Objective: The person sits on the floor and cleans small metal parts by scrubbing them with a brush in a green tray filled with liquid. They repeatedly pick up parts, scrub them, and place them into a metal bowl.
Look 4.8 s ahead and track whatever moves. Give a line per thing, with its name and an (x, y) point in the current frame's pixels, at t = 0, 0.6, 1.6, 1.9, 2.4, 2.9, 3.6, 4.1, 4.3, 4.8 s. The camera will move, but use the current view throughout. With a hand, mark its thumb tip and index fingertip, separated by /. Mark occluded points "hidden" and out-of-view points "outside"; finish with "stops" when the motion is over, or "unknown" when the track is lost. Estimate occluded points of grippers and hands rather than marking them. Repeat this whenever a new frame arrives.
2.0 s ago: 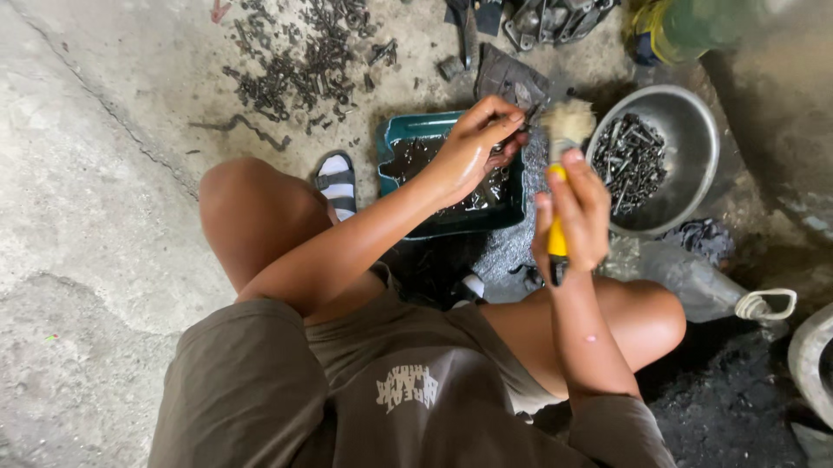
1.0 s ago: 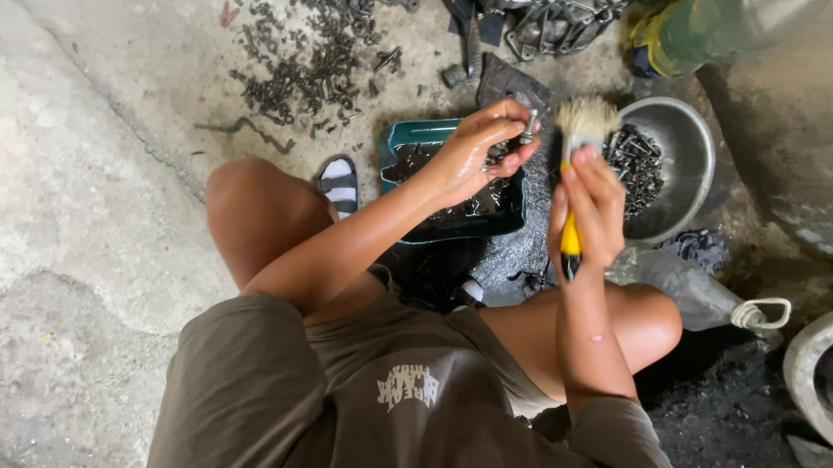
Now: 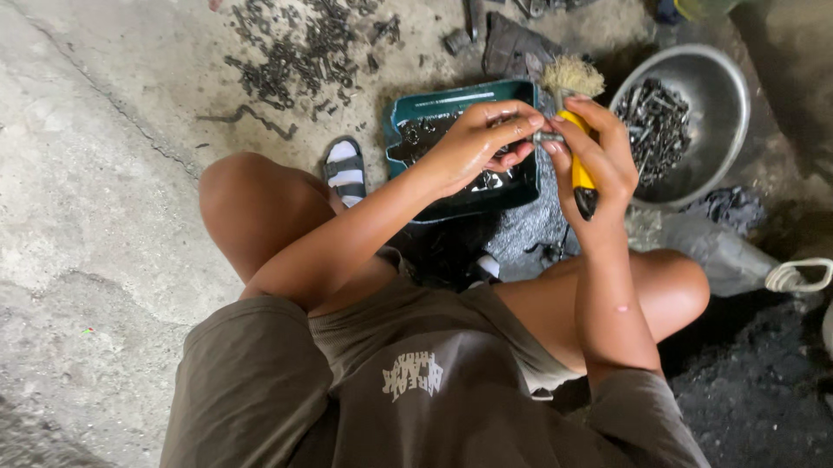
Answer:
yellow-handled paintbrush: (577, 137) hidden (537, 179) (579, 177) (594, 154) (637, 124) (652, 147) (637, 151) (669, 129) (681, 137)
handful of small bolts: (505, 146) (472, 144) (467, 163) (486, 161) (496, 148) (502, 125) (504, 134) (506, 146) (517, 161) (519, 150)
long dark bolt: hidden hidden (488, 162) (533, 147) (535, 123) (537, 123) (541, 124) (532, 137) (549, 156) (554, 147)
left hand: (533, 119)/(545, 130) (483, 106)/(517, 130) (476, 127)/(508, 141) (513, 133)/(520, 159) (523, 121)/(537, 137) (528, 124)/(536, 128) (530, 133)/(535, 139) (522, 149)/(522, 150) (542, 163)/(548, 155) (545, 160)/(546, 144)

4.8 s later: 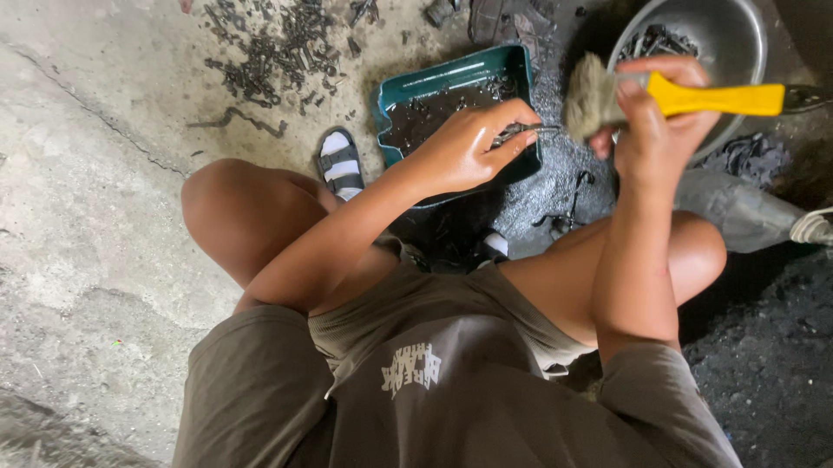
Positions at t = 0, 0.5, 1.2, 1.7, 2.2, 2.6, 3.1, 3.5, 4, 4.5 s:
yellow-handled paintbrush: (687, 99) (682, 122) (647, 162) (619, 162) (646, 145) (607, 140) (716, 108) (810, 96) (646, 132) (613, 144)
long dark bolt: (544, 127) (546, 140) (528, 123) (516, 116) (534, 114) (549, 113) hidden hidden hidden hidden
round-headed silver bolt: hidden hidden hidden hidden hidden hidden (513, 121) (519, 113) (526, 107) (550, 114)
left hand: (536, 144)/(536, 125) (542, 158)/(540, 137) (528, 131)/(534, 134) (509, 103)/(501, 135) (521, 102)/(513, 134) (537, 100)/(530, 132) (523, 89)/(538, 125) (507, 101)/(552, 106) (535, 110)/(554, 111) (534, 107)/(546, 111)
right hand: (625, 91)/(626, 81) (635, 116)/(625, 114) (594, 133)/(618, 126) (557, 160)/(560, 132) (585, 152)/(590, 125) (570, 131)/(574, 102) (695, 103)/(699, 85) (787, 85)/(794, 77) (610, 106)/(612, 93) (578, 128)/(575, 104)

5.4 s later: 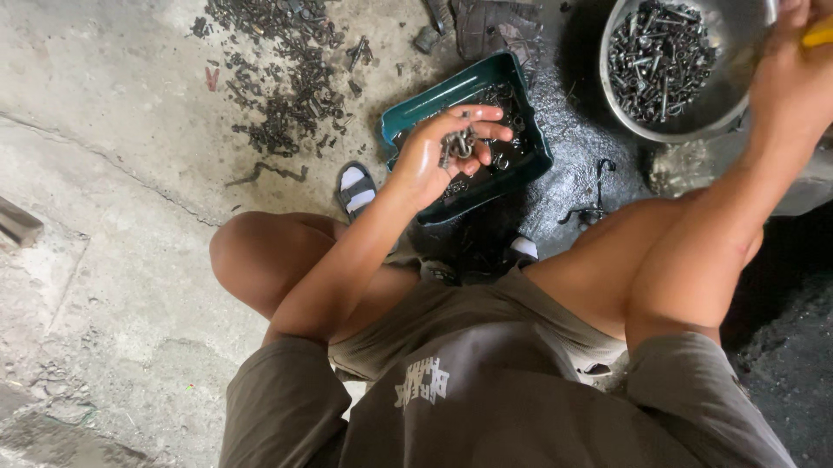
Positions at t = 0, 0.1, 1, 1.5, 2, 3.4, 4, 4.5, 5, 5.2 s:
yellow-handled paintbrush: (810, 40) (783, 41) (609, 86) (536, 141) (587, 116) (598, 119) (549, 149) (584, 145) (492, 184) (502, 158)
stubby dark bolt: hidden hidden (479, 121) (482, 118) (467, 123) (476, 139) (475, 130) (478, 127) (446, 111) (449, 101)
left hand: (464, 119)/(496, 113) (469, 118)/(494, 115) (468, 114)/(478, 116) (466, 119)/(481, 114) (460, 126)/(469, 125) (468, 130)/(480, 135) (474, 134)/(486, 133) (469, 125)/(481, 130) (446, 106)/(456, 108) (437, 105)/(446, 102)
right hand: (778, 23)/(781, 19) (753, 24)/(756, 23) (568, 75)/(571, 67) (495, 134)/(494, 111) (532, 132)/(542, 107) (548, 107)/(557, 104) (518, 125)/(523, 121) (549, 106)/(557, 103) (472, 151)/(472, 144) (469, 135)/(474, 115)

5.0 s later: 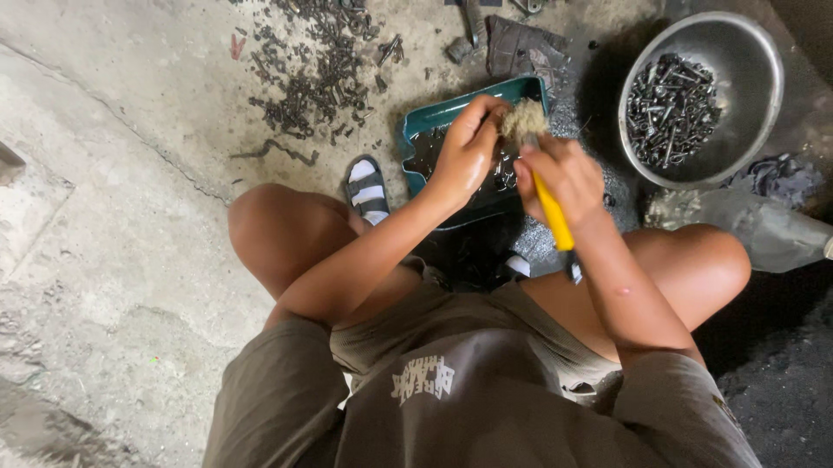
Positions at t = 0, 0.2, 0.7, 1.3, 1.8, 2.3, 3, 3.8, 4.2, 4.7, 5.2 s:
yellow-handled paintbrush: (545, 189) (561, 165) (535, 122) (530, 127) (526, 131) (618, 192) (585, 188) (582, 181) (563, 193) (555, 185) (562, 191)
handful of small bolts: hidden hidden (425, 116) (399, 68) (413, 114) (473, 157) (472, 161) (482, 156) (456, 153) (470, 157) (475, 153)
stubby dark bolt: (502, 114) (506, 106) (447, 79) (426, 41) (442, 83) (501, 134) (506, 139) (513, 126) hidden hidden hidden
left hand: (504, 110)/(512, 113) (495, 107)/(502, 106) (431, 75)/(447, 82) (412, 38)/(429, 42) (423, 81)/(442, 82) (484, 129)/(499, 131) (489, 133)/(507, 134) (493, 130)/(511, 125) (472, 122)/(477, 130) (483, 122)/(489, 131) (491, 123)/(505, 126)
right hand: (530, 155)/(536, 147) (530, 138)/(544, 120) (512, 118)/(521, 112) (410, 120)/(407, 114) (515, 127)/(513, 114) (581, 182)/(627, 148) (549, 177)/(603, 149) (549, 155)/(585, 131) (540, 169)/(561, 147) (532, 162)/(550, 138) (536, 170)/(554, 145)

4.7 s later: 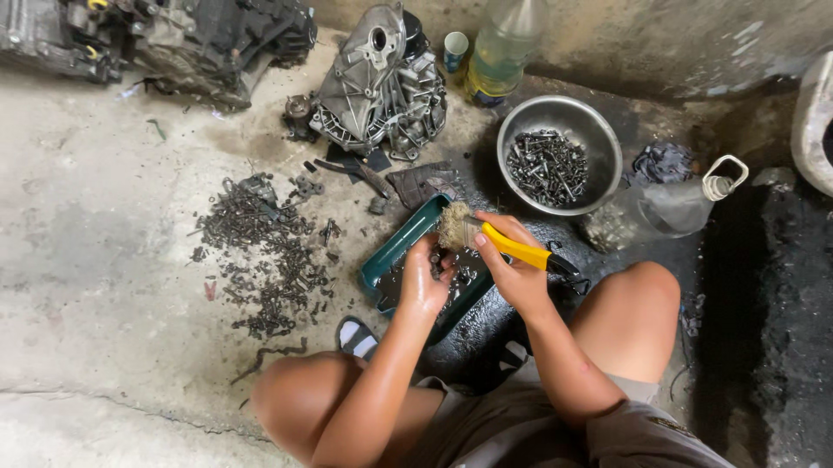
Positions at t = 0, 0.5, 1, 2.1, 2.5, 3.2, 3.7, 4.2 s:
yellow-handled paintbrush: (505, 244) (511, 245) (539, 234) (477, 281) (488, 255) (502, 260) (483, 281) (542, 232)
stubby dark bolt: hidden hidden (456, 233) (431, 236) (433, 236) (441, 243) (437, 227) (445, 228)
left hand: (432, 233)/(440, 237) (437, 231)/(448, 227) (450, 242)/(456, 234) (424, 234)/(434, 235) (425, 233)/(437, 236) (434, 230)/(444, 244) (432, 221)/(444, 235) (437, 215)/(440, 235)
right hand: (478, 238)/(479, 216) (483, 241)/(484, 219) (505, 230)/(508, 211) (463, 262)/(459, 253) (472, 251)/(469, 237) (480, 258)/(476, 244) (472, 257)/(466, 245) (508, 234)/(516, 215)

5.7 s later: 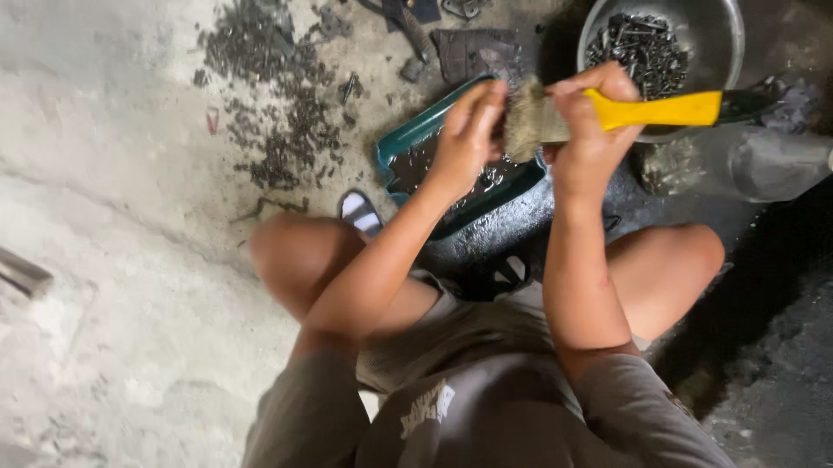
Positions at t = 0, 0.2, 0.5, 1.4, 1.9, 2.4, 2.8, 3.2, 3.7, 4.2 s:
yellow-handled paintbrush: (618, 113) (634, 86) (632, 71) (582, 79) (621, 71) (590, 58) (599, 66) (540, 148) (532, 162) (524, 176)
stubby dark bolt: hidden (500, 105) (479, 92) (479, 91) (479, 90) (484, 110) (479, 97) (501, 111) hidden hidden
left hand: (495, 91)/(503, 110) (495, 93)/(502, 110) (472, 75)/(480, 95) (471, 81)/(474, 98) (467, 82)/(475, 96) (477, 82)/(469, 116) (481, 74)/(464, 109) (501, 78)/(503, 108) (479, 89)/(507, 104) (450, 74)/(496, 73)
right hand: (588, 83)/(582, 88) (581, 73)/(582, 76) (595, 64)/(592, 68) (552, 67)/(553, 84) (565, 33)/(570, 48) (567, 28)/(568, 52) (550, 44)/(556, 53) (505, 127)/(510, 112) unknown

